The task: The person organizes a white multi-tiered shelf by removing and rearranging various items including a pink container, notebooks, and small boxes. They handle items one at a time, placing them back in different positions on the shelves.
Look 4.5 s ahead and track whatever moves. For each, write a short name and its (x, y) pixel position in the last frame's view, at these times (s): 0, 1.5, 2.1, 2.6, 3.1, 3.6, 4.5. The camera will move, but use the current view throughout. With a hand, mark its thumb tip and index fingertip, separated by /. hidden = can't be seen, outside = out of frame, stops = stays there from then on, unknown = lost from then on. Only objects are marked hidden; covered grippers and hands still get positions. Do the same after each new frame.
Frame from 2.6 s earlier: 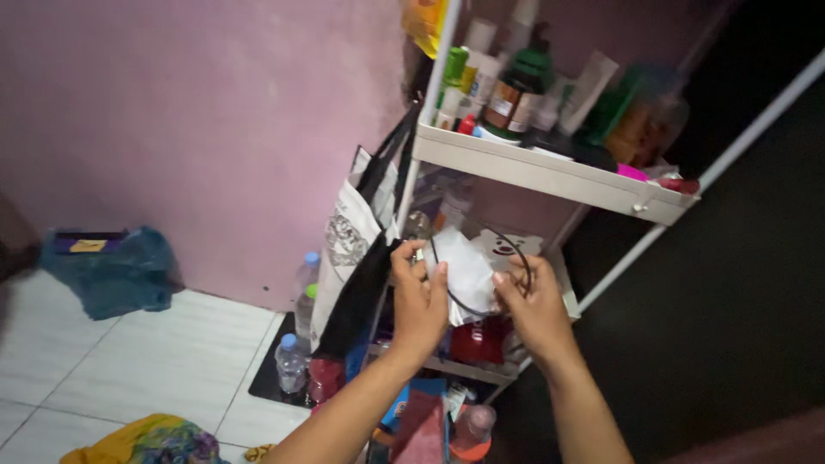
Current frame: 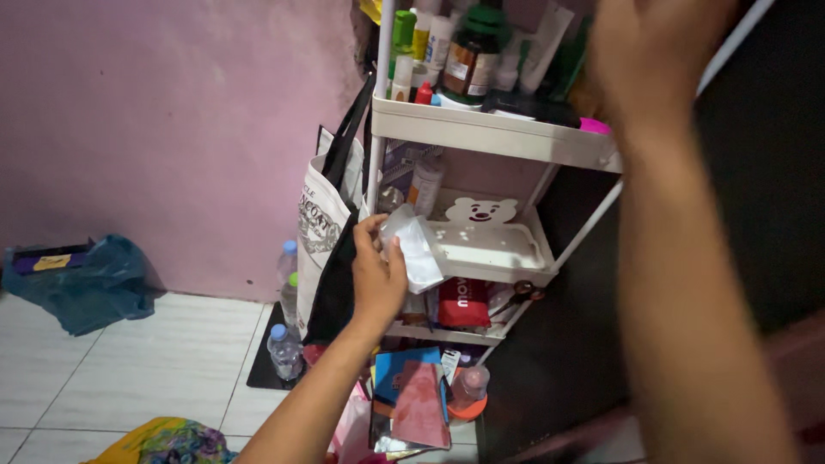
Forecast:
whitish translucent plastic wrapper: (414, 250) (422, 247) (435, 247) (438, 265) (446, 292) (471, 356) (471, 374)
clear wrapper with red print: hidden hidden (521, 175) (452, 248) (438, 300) (466, 367) (465, 382)
left hand: (395, 238)/(380, 214) (404, 235)/(401, 212) (419, 239)/(412, 212) (434, 249)/(423, 227) (434, 287)/(426, 265) (413, 308)/(408, 298) (417, 336)/(411, 337)

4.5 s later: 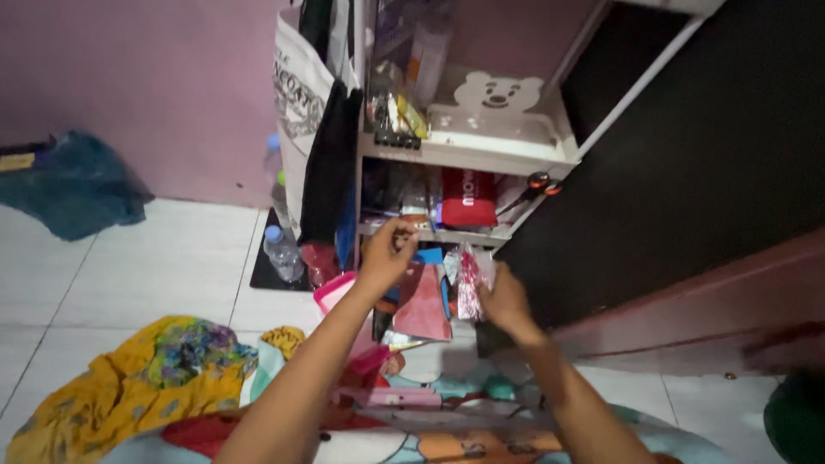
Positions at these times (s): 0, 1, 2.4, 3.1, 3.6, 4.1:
whitish translucent plastic wrapper: (474, 276) (469, 320) hidden hidden hidden hidden
clear wrapper with red print: (468, 284) (467, 323) hidden hidden hidden hidden
left hand: (418, 238)/(412, 239) (423, 214)/(409, 220) (404, 135)/(398, 131) (383, 122)/(384, 89) (394, 135)/(406, 104) (391, 141)/(402, 97)
right hand: (480, 283)/(494, 268) (478, 325)/(486, 310) (470, 114)/(467, 110) (466, 116)/(463, 110) (454, 203)/(443, 206) (508, 99)/(528, 64)

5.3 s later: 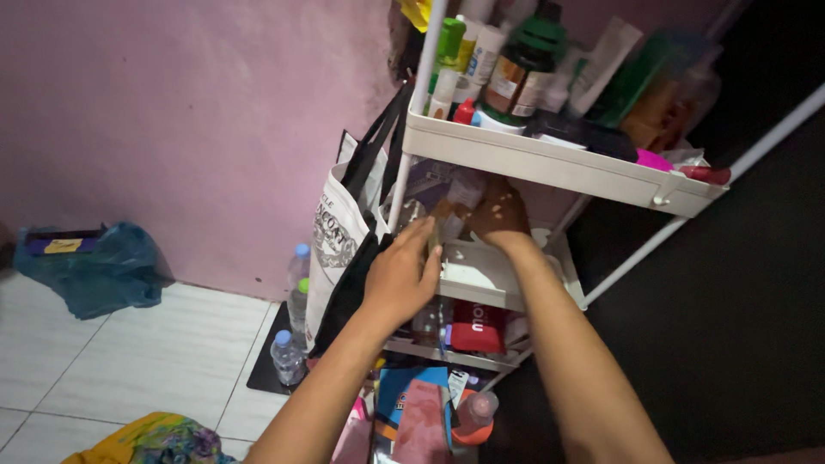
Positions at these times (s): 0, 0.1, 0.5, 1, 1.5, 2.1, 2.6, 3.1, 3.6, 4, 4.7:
white bottle with orange label: (459, 201) (459, 200) (462, 202) (469, 207) (495, 197) (520, 204) (524, 206) stops
small clear packet with printed label: hidden hidden hidden hidden hidden hidden hidden (463, 244) (471, 255) (483, 249) hidden
left hand: (434, 252)/(428, 222) (437, 249)/(430, 220) (420, 250)/(426, 216) (422, 249)/(426, 213) (423, 247)/(424, 213) (419, 245)/(421, 206) (424, 248)/(421, 207) (435, 256)/(438, 217) (448, 262)/(447, 223) (477, 243)/(470, 246) (426, 238)/(433, 238)
right hand: (455, 210)/(483, 169) (455, 210)/(485, 169) (454, 210)/(483, 172) (465, 202)/(489, 176) (505, 182)/(521, 171) (504, 219)/(517, 208) (478, 210)/(479, 200) (488, 222)/(478, 231) (501, 226)/(490, 237) (505, 236)/(499, 228) (446, 301)/(427, 284)

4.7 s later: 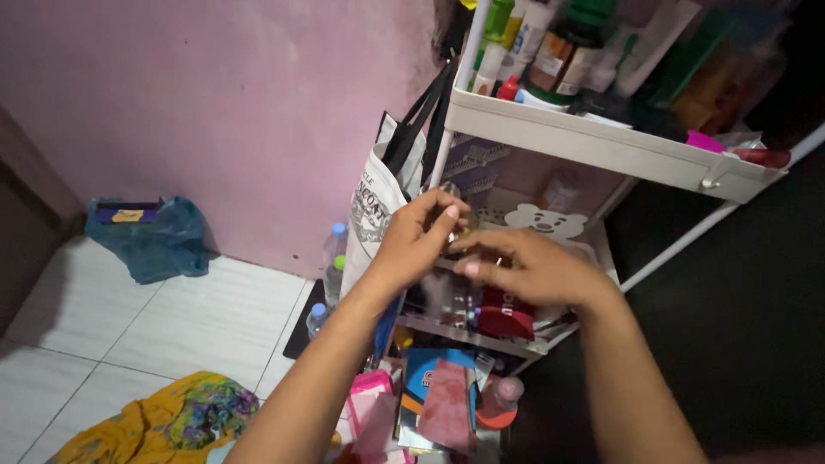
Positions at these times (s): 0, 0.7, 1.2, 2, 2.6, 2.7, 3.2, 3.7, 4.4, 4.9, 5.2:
bunch of Hansaplast and cotton swab packets: hidden (463, 238) (473, 234) (503, 189) (484, 177) (483, 179) (476, 189) (494, 217) (520, 244) (513, 248) (523, 279)
small red card: hidden hidden (456, 235) hidden hidden hidden (528, 210) (534, 218) (532, 256) (524, 250) (531, 272)
small black fabric piece: hidden hidden hidden hidden hidden hidden (550, 203) (564, 199) (583, 275) (594, 293) (586, 308)
left hand: (457, 209)/(464, 210) (438, 238)/(452, 209) (428, 250)/(442, 222) (478, 214)/(462, 186) (474, 196)/(470, 186) (473, 199)/(470, 189) (471, 207)/(460, 188) (494, 219)/(503, 208) (497, 281)/(508, 272) (506, 268)/(501, 259) (520, 281)/(516, 285)
right hand: (474, 271)/(455, 255) (464, 223)/(476, 210) (476, 219)/(485, 203) (505, 202)/(519, 191) (457, 240)/(456, 215) (458, 240)/(456, 217) (526, 218)/(532, 195) (545, 218)/(560, 198) (578, 291)/(594, 283) (593, 309)/(602, 283) (591, 322)/(594, 299)

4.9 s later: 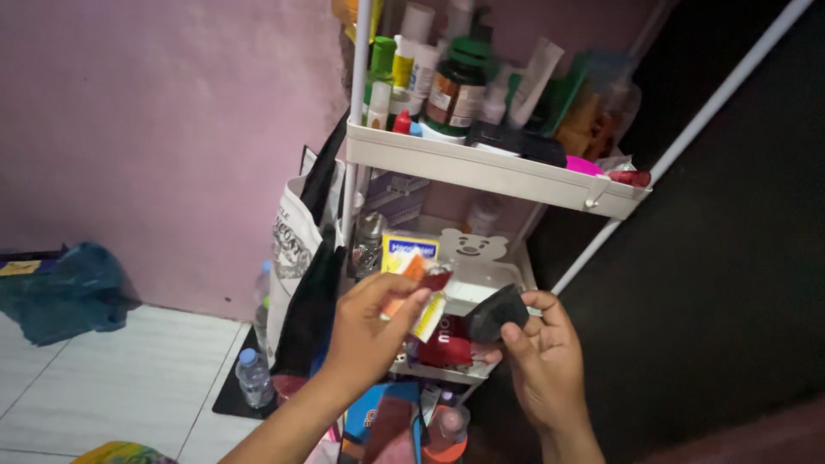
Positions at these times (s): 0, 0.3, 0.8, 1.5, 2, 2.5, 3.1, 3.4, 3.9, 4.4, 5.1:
bunch of Hansaplast and cotton swab packets: (411, 280) (432, 307) (454, 312) (444, 308) (434, 306) (394, 283) (404, 295) (400, 285) (392, 284) (397, 243) (362, 217)
small red card: (436, 278) (448, 298) (469, 313) (465, 319) (450, 321) (399, 312) (411, 320) (450, 303) (468, 314) (448, 267) (408, 268)
small black fabric piece: (496, 314) (491, 331) (488, 338) (497, 343) (512, 344) (406, 373) outside stops
left hand: (425, 297)/(420, 288) (441, 308)/(440, 312) (458, 334)/(458, 334) (449, 336)/(446, 329) (441, 324)/(436, 319) (407, 312)/(402, 303) (410, 318)/(407, 309) (407, 307)/(406, 297) (400, 298)/(375, 226) (395, 262)/(371, 204) (364, 229)/(353, 208)
right hand: (511, 328)/(519, 302) (509, 341)/(514, 318) (494, 342)/(502, 330) (486, 348)/(499, 317) (512, 338)/(519, 322) (408, 381)/(409, 365) (438, 322)/(444, 294) (467, 313)/(473, 307) (491, 325)/(499, 316) (461, 265)/(465, 256) (420, 259)/(413, 250)

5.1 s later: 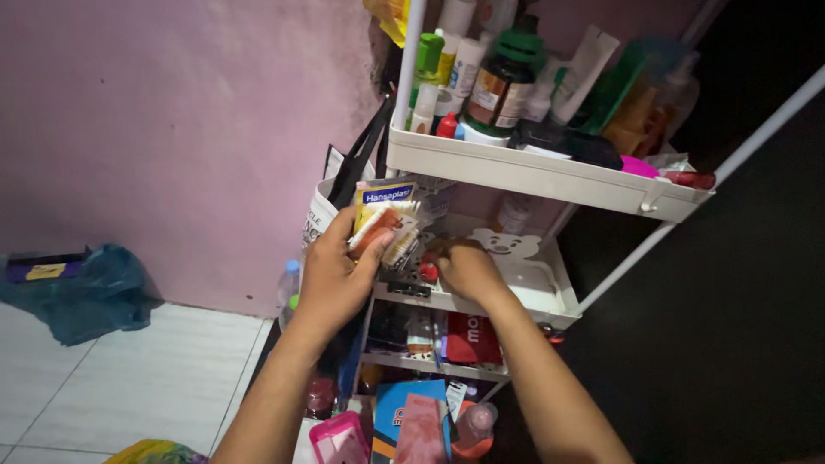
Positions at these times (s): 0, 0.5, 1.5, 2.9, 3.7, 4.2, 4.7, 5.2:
bunch of Hansaplast and cotton swab packets: (385, 222) (377, 221) (453, 291) (412, 210) (412, 218) stops
small red card: (429, 271) (432, 234) (389, 257) stops
flat pink sachet: (421, 430) (421, 430) (421, 430) (421, 430) (421, 430) (421, 430) (435, 422) (467, 441)
left hand: (388, 235)/(375, 212) (385, 236)/(374, 209) (453, 318)/(439, 286) (361, 242)/(370, 224) (368, 240)/(373, 225) (409, 271)/(417, 260) (445, 328)/(434, 307) (473, 328)/(481, 335)
right hand: (441, 260)/(432, 250) (442, 242)/(444, 230) (472, 307)/(472, 279) (424, 213)/(435, 186) (442, 226)/(455, 197) (436, 416)/(452, 393) (463, 390)/(466, 357) (489, 388)/(477, 329)

